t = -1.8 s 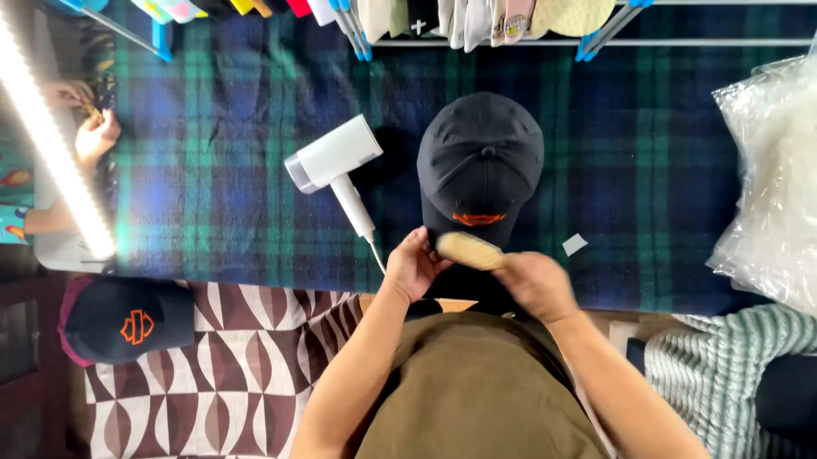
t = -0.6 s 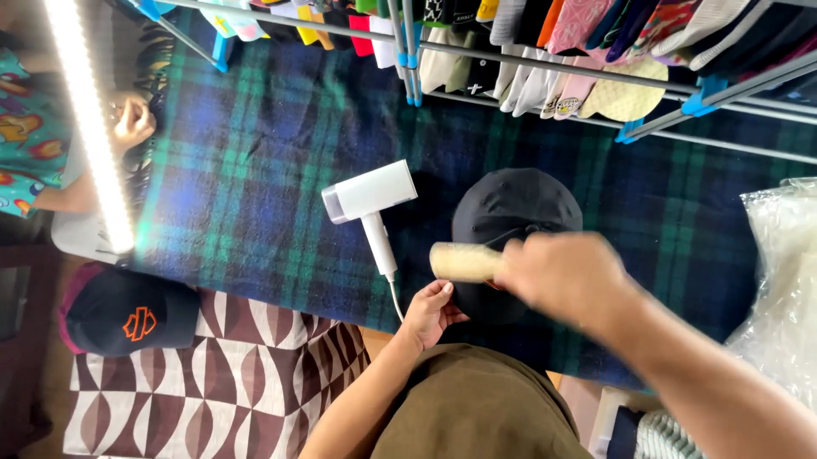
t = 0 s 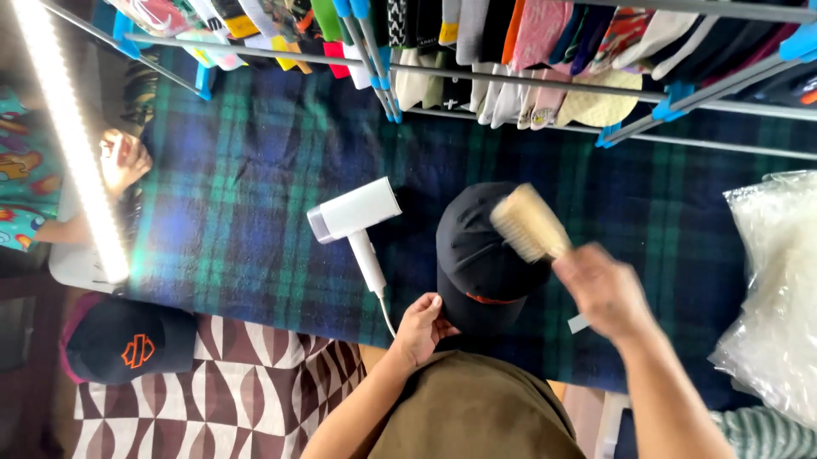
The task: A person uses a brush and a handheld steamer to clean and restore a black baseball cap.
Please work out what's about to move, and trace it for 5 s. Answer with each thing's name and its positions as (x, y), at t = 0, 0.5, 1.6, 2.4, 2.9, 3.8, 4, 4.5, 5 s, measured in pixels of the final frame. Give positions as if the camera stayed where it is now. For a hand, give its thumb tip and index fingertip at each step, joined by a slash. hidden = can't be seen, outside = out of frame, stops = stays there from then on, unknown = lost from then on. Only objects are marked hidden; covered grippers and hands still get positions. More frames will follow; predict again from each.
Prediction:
wooden brush: (539, 233) (579, 211) (619, 255) stops
white handheld steamer: (356, 218) (356, 218) (359, 211) (363, 203) (523, 185) (538, 184) (571, 203) (427, 146) (483, 183)
left hand: (439, 298)/(447, 301) (435, 297)/(444, 300) (380, 241)/(369, 240) (365, 242)/(351, 211) (460, 211)/(470, 175) (482, 207)/(477, 177) (507, 222)/(505, 184) (415, 178)/(395, 175) (449, 226)/(432, 195)
right hand: (560, 262)/(568, 271) (590, 234)/(595, 253) (576, 276)/(586, 266) (519, 233)/(542, 199) (487, 262)/(547, 196) (490, 260)/(550, 205) (485, 255)/(537, 209) (489, 259)/(553, 204) (489, 260)/(546, 207)

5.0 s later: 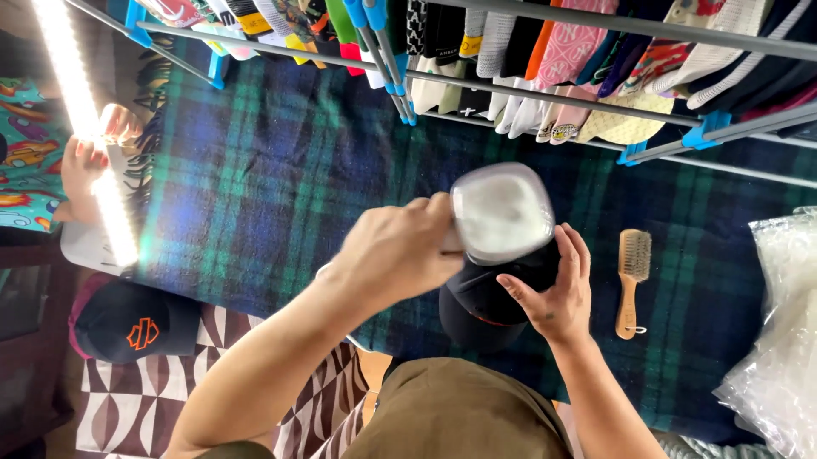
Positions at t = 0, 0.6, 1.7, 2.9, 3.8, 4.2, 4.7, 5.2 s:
white handheld steamer: (495, 217) (409, 199) (552, 158) (413, 197) (409, 232) (397, 281) (398, 290) (458, 229)
left hand: (456, 254)/(441, 217) (401, 223)/(393, 223) (516, 180)/(496, 168) (404, 226)/(400, 221) (413, 279)/(392, 283) (406, 304)/(400, 309) (410, 312)/(405, 333) (455, 271)/(415, 254)
right hand: (496, 281)/(560, 232) (502, 280)/(563, 229) (499, 282)/(566, 233) (506, 270)/(569, 227) (531, 272)/(581, 229) (536, 272)/(582, 234) (538, 273)/(583, 234) (521, 280)/(582, 235)

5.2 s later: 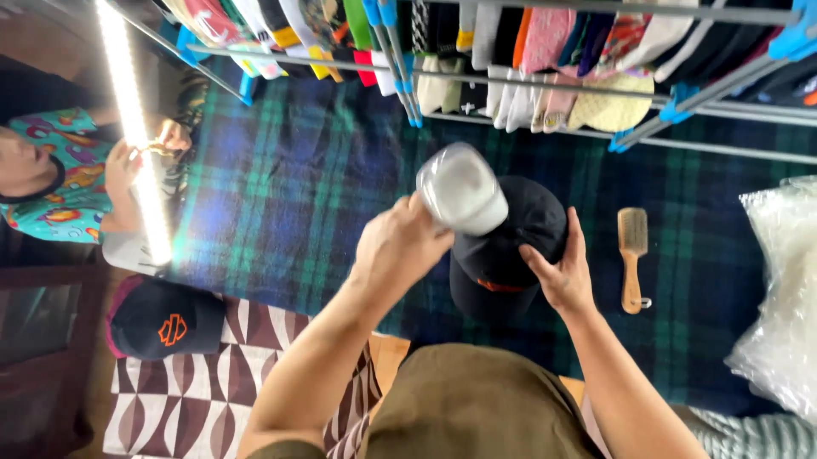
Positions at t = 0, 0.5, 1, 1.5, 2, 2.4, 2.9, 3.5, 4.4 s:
white handheld steamer: (460, 193) (506, 204) (520, 177) (514, 174) (544, 180) (514, 177) (453, 180) (385, 251) (619, 220)
left hand: (459, 232)/(423, 218) (479, 236)/(453, 213) (479, 200)/(472, 176) (481, 201)/(469, 171) (498, 203)/(498, 176) (467, 204)/(468, 178) (441, 213)/(416, 195) (409, 268)/(406, 261) (456, 287)/(461, 283)
right hand: (522, 248)/(576, 207) (519, 254)/(572, 211) (514, 266)/(512, 249) (517, 268)/(514, 251) (509, 281)/(507, 259) (512, 285)/(508, 260) (512, 281)/(509, 261) (525, 307)/(524, 298) (621, 267)/(632, 266)

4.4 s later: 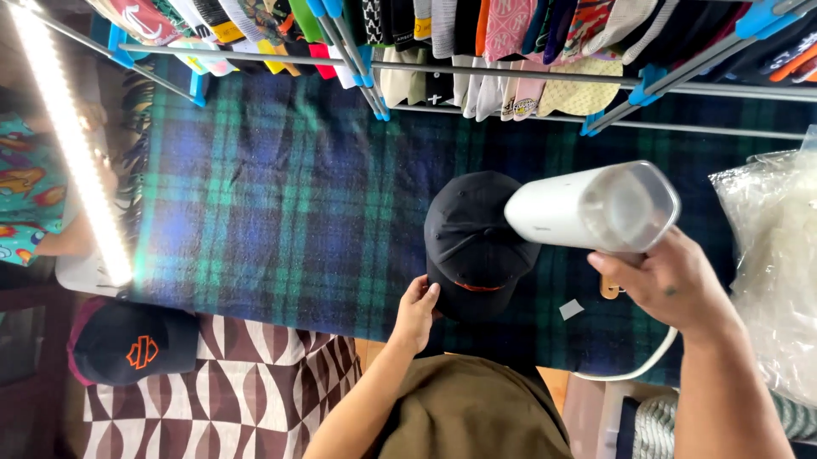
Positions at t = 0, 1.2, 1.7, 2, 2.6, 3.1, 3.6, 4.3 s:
white handheld steamer: (594, 213) (582, 193) (596, 249) (609, 245) (605, 275) (609, 269) (579, 164) (610, 260)
right hand: (598, 261)/(608, 259) (585, 239)/(607, 246) (601, 268)/(592, 280) (594, 266)/(600, 283) (597, 296)/(584, 298) (608, 292)/(601, 297) (593, 174)/(599, 196) (607, 279)/(600, 298)

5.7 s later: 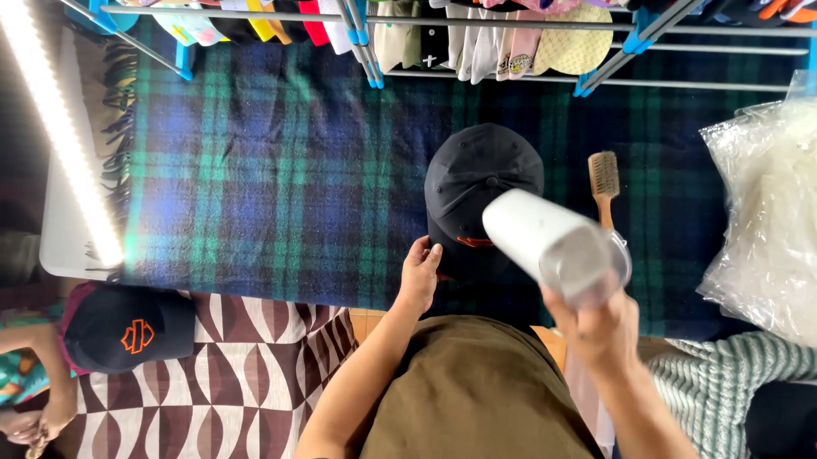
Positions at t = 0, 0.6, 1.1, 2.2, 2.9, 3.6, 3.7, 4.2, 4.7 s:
white handheld steamer: (554, 245) (545, 280) (547, 285) (562, 248) (612, 214) (600, 160) (580, 134) (592, 163) (625, 211)
left hand: (437, 245)/(437, 237) (435, 244)/(436, 236) (437, 246)/(438, 238) (439, 245)/(442, 242) (436, 248)/(438, 243) (475, 123)/(481, 124) (478, 117)/(483, 126) (478, 125)/(487, 134) (547, 270)/(537, 219)
right hand: (541, 285)/(582, 281) (533, 303)/(566, 301) (536, 320)/(575, 291) (564, 298)/(595, 266) (604, 229)/(597, 247) (601, 206)/(617, 240) (586, 181)/(602, 190) (598, 182)/(590, 196) (579, 255)/(602, 252)

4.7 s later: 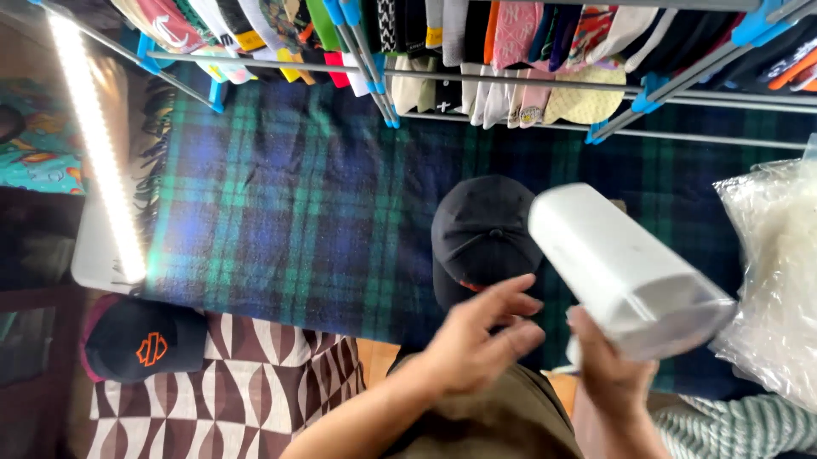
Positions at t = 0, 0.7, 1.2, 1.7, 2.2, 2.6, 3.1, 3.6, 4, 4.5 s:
white handheld steamer: (623, 272) (418, 246) (460, 226) (390, 252) (392, 269) (390, 262) (401, 220) (467, 193) (522, 169) (525, 173)
left hand: (536, 334)/(531, 279) (426, 283)/(408, 252) (444, 259)/(414, 229) (394, 279)/(377, 275) (405, 290)/(399, 285) (399, 281)/(393, 286) (399, 250)/(394, 242) (429, 219)/(419, 200) (471, 193)/(468, 168) (476, 191)/(471, 174)
right hand: (575, 311)/(599, 310) (496, 200)/(489, 177) (498, 174)/(490, 171) (499, 171)/(495, 169) (499, 172)/(495, 170) (500, 171)/(496, 171) (500, 172)/(498, 169) (524, 170)/(520, 183) (563, 178)/(542, 179) (537, 205)/(529, 201)

